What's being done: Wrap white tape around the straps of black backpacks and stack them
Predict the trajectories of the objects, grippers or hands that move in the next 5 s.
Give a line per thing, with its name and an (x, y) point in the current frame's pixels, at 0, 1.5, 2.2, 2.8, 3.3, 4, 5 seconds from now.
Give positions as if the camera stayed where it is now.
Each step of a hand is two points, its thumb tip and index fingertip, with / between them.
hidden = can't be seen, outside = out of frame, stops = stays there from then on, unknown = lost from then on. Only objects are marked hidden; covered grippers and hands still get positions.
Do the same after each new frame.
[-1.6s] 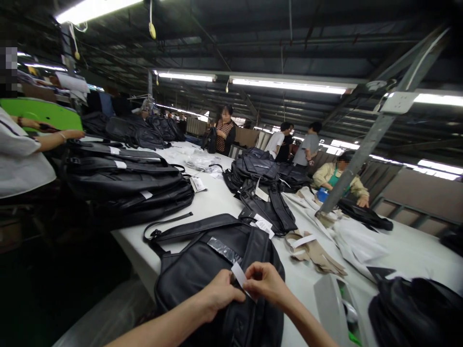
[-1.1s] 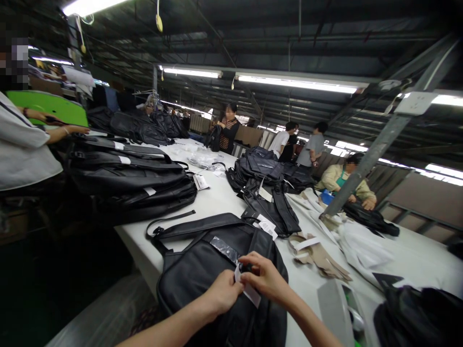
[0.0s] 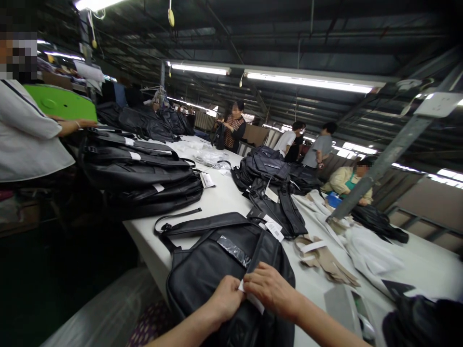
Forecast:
white paper strip: (251, 297) (266, 297) (271, 300) (263, 296) (263, 291) (304, 314) (304, 314)
left hand: (244, 297)/(239, 299) (262, 287)/(260, 295) (268, 289)/(263, 301) (263, 289)/(261, 307) (267, 287)/(263, 301) (215, 256)/(211, 250) unknown
right hand: (248, 292)/(246, 295) outside outside (270, 297)/(273, 317) (269, 292)/(269, 305) (300, 322)/(304, 316) unknown

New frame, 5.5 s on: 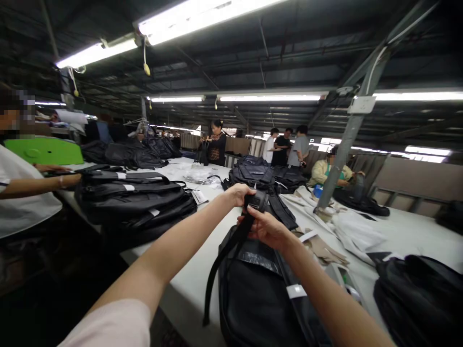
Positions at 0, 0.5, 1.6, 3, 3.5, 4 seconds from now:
black backpack: (257, 284) (257, 286) (257, 284) (251, 274) (254, 279) (253, 278)
left hand: (258, 194)/(256, 195) (232, 257)/(255, 239) (203, 215)/(209, 229) (219, 272)/(219, 261) (225, 276)/(230, 288) (229, 232)/(226, 222)
right hand: (252, 207)/(244, 212) (235, 242)/(228, 245) (220, 274)/(212, 263) (232, 193)/(229, 197) (233, 198)/(232, 197) (242, 206)/(241, 203)

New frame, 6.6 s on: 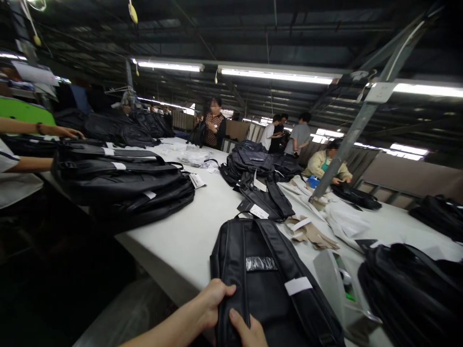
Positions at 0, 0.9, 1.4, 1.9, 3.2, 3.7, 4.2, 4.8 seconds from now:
black backpack: (264, 286) (271, 278) (268, 274) (268, 278) hidden (259, 260) (268, 274) (264, 269)
white paper strip: hidden hidden hidden hidden (294, 218) (303, 237) (247, 302) (243, 285)
left hand: (238, 285)/(239, 288) (249, 252)/(247, 251) (246, 261)/(243, 262) (247, 263)/(243, 268) unknown

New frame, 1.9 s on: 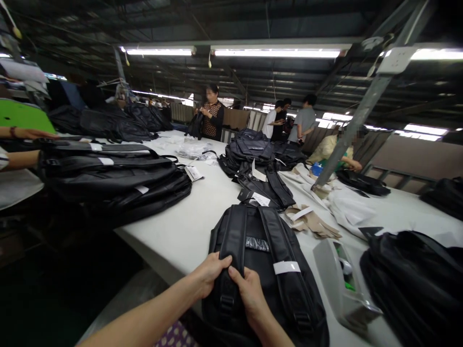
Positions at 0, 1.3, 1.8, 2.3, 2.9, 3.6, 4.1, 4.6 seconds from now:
black backpack: (260, 272) hidden (252, 254) (260, 268) (257, 262) (254, 266) (251, 267) (248, 256)
white paper strip: hidden (294, 209) (300, 229) (238, 296) (235, 280) (230, 262) (225, 236) (213, 239)
right hand: (231, 268)/(226, 272) (302, 208)/(297, 209) (284, 212)/(280, 213) (213, 245)/(217, 256) (215, 261)/(217, 263) (230, 260)/(232, 251) (227, 244)/(227, 248) (214, 240)/(215, 241)

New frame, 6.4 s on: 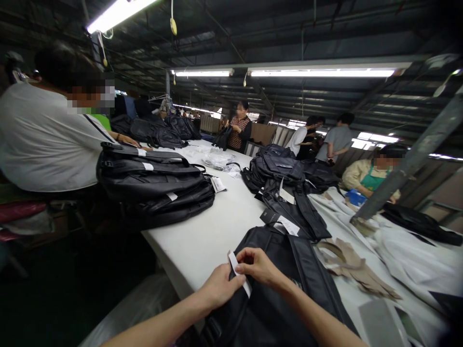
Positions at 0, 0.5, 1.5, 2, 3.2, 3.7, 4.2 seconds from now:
black backpack: (279, 294) (273, 293) (271, 292) (269, 290) hidden hidden (298, 329)
white paper strip: (239, 272) (242, 276) (241, 278) (234, 271) hidden hidden (265, 299)
left hand: (242, 277)/(246, 276) (239, 277)/(233, 281) (240, 274)/(238, 282) (235, 271)/(235, 280) unknown
right hand: (235, 269)/(236, 264) (239, 269)/(237, 273) (235, 264)/(235, 267) (240, 274)/(234, 275) outside outside outside

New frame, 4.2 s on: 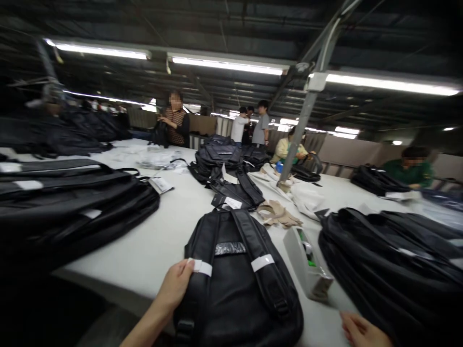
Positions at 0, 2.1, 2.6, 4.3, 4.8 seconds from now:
black backpack: (235, 275) (219, 270) (213, 266) (229, 258) (237, 257)
white paper strip: (200, 267) (191, 244) stops
left hand: (195, 260)/(195, 273) (190, 318)/(179, 295) (182, 302)/(175, 295) (242, 345)/(253, 332) (198, 280)/(203, 262)

